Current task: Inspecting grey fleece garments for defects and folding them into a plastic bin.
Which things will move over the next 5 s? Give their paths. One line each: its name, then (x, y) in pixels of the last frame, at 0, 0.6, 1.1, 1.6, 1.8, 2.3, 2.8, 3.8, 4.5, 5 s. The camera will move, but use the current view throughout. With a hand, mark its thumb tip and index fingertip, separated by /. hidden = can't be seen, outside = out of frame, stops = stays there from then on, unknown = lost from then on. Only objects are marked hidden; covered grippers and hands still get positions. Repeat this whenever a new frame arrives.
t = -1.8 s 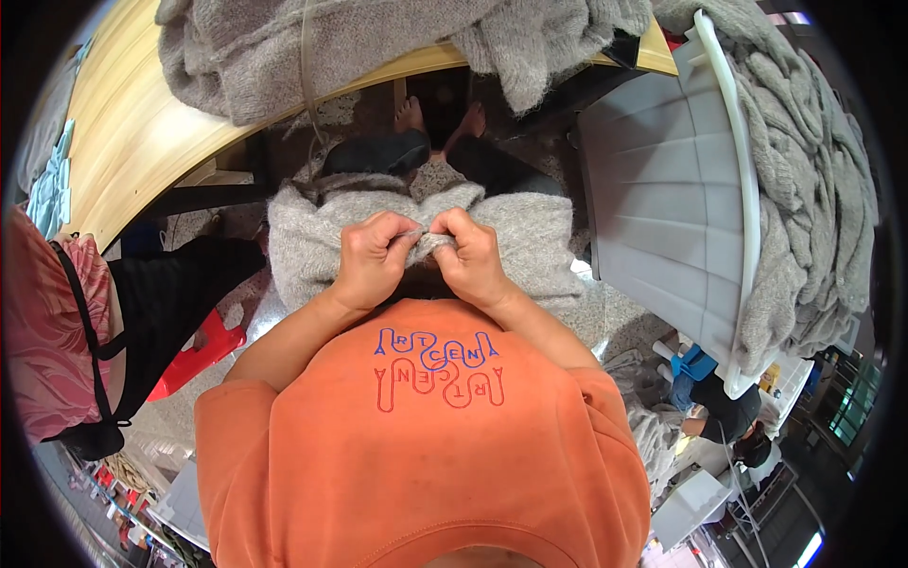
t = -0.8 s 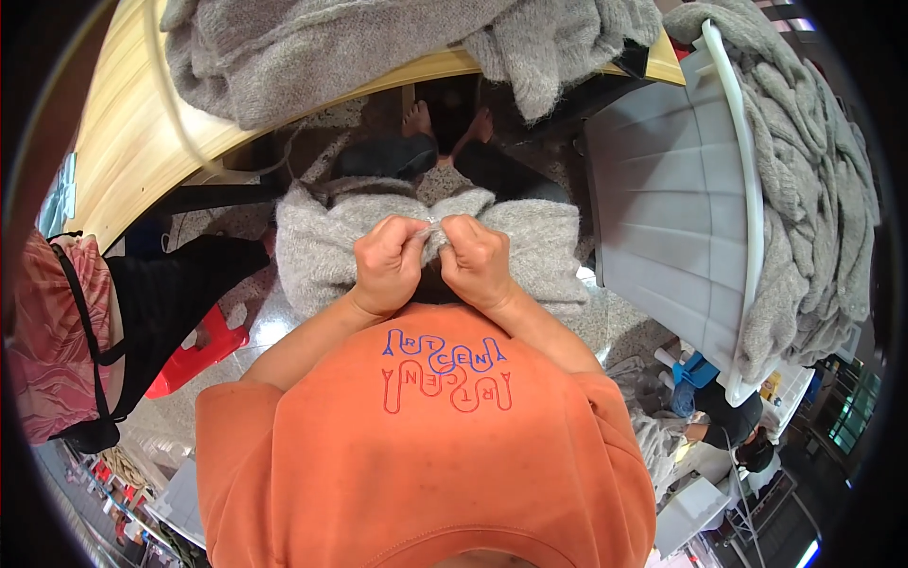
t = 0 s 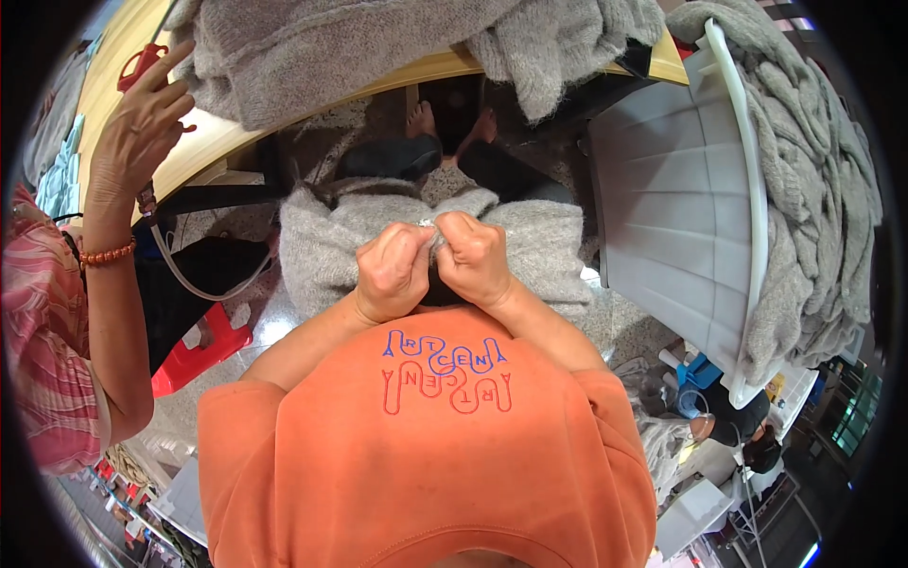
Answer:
left hand: (421, 239)/(429, 234) (396, 242)/(392, 235) (412, 259)/(409, 264) (385, 221)/(389, 216) (394, 219)/(399, 214) (435, 246)/(435, 255) (428, 235)/(431, 244) (423, 245)/(419, 241) (413, 242)/(412, 244) (417, 251)/(420, 250)
right hand: (446, 242)/(443, 233) (470, 249)/(458, 232) (437, 249)/(437, 234) (522, 246)/(509, 234) (499, 259)/(485, 238) (451, 270)/(449, 263) (452, 264)/(449, 257) (452, 256)/(440, 241) (439, 249)/(437, 245) (440, 260)/(434, 252)

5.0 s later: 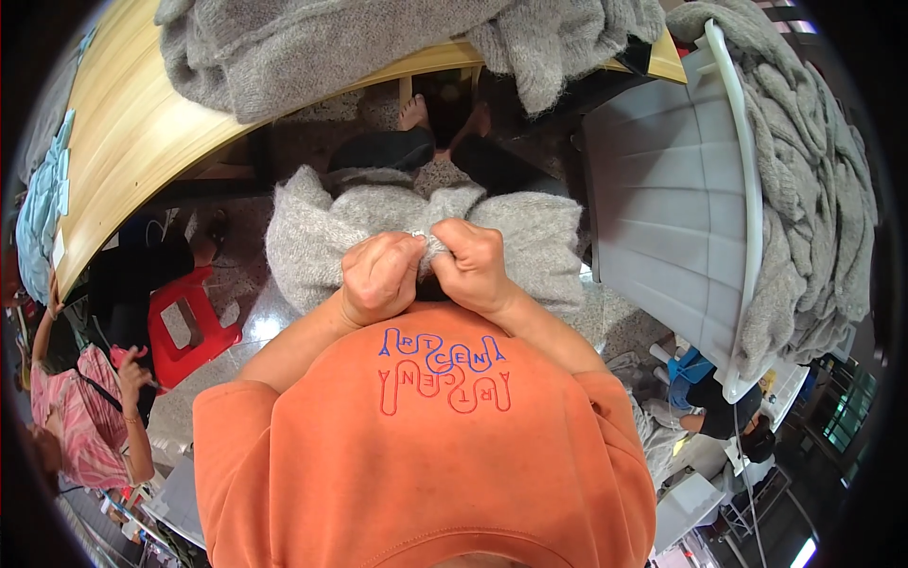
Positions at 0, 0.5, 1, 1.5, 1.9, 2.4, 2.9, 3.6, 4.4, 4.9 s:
left hand: (415, 244)/(418, 244) (384, 229)/(379, 222) (409, 270)/(404, 267) (374, 233)/(372, 234) (372, 222)/(371, 221) (423, 245)/(426, 245) (415, 245)/(414, 240) (418, 254)/(418, 248) (407, 242)/(412, 238) (407, 234)/(406, 230)
right hand: (437, 253)/(432, 245) (486, 226)/(479, 211) (412, 261)/(412, 257) (493, 255)/(492, 244) (488, 246)/(480, 232) (439, 267)/(438, 262) (439, 257)/(429, 249) (441, 259)/(424, 245) (438, 252)/(427, 239) (437, 242)/(440, 243)

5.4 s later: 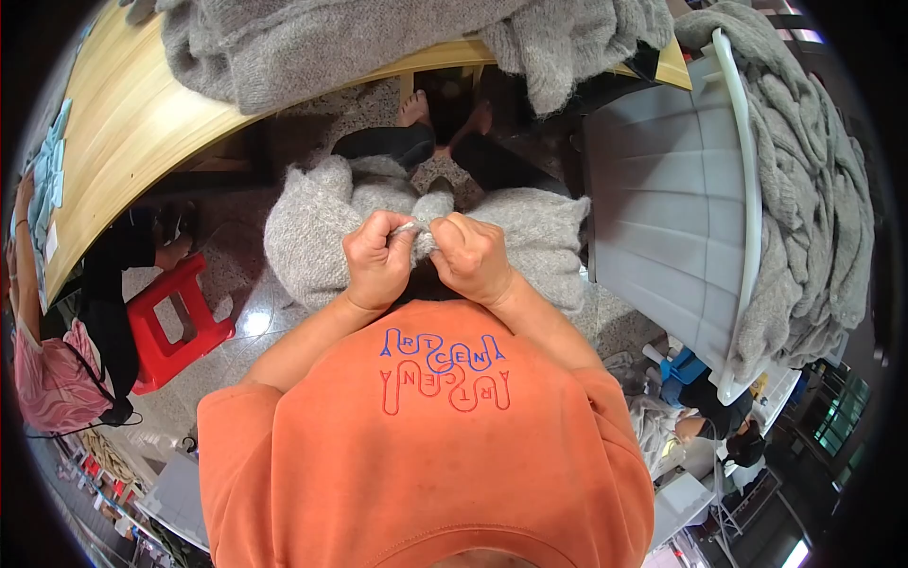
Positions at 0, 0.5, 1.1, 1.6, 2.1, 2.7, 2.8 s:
left hand: (411, 228)/(408, 227) (411, 239)/(413, 236) (424, 244)/(424, 242) (425, 256)/(439, 243) (419, 245)/(425, 240) (409, 234)/(423, 228) (411, 233)/(424, 227)
right hand: (442, 244)/(440, 235) (438, 251)/(439, 244) (453, 240)/(443, 226) (463, 264)/(452, 243) (449, 255)/(434, 248) (447, 231)/(443, 223) (448, 230)/(443, 221)

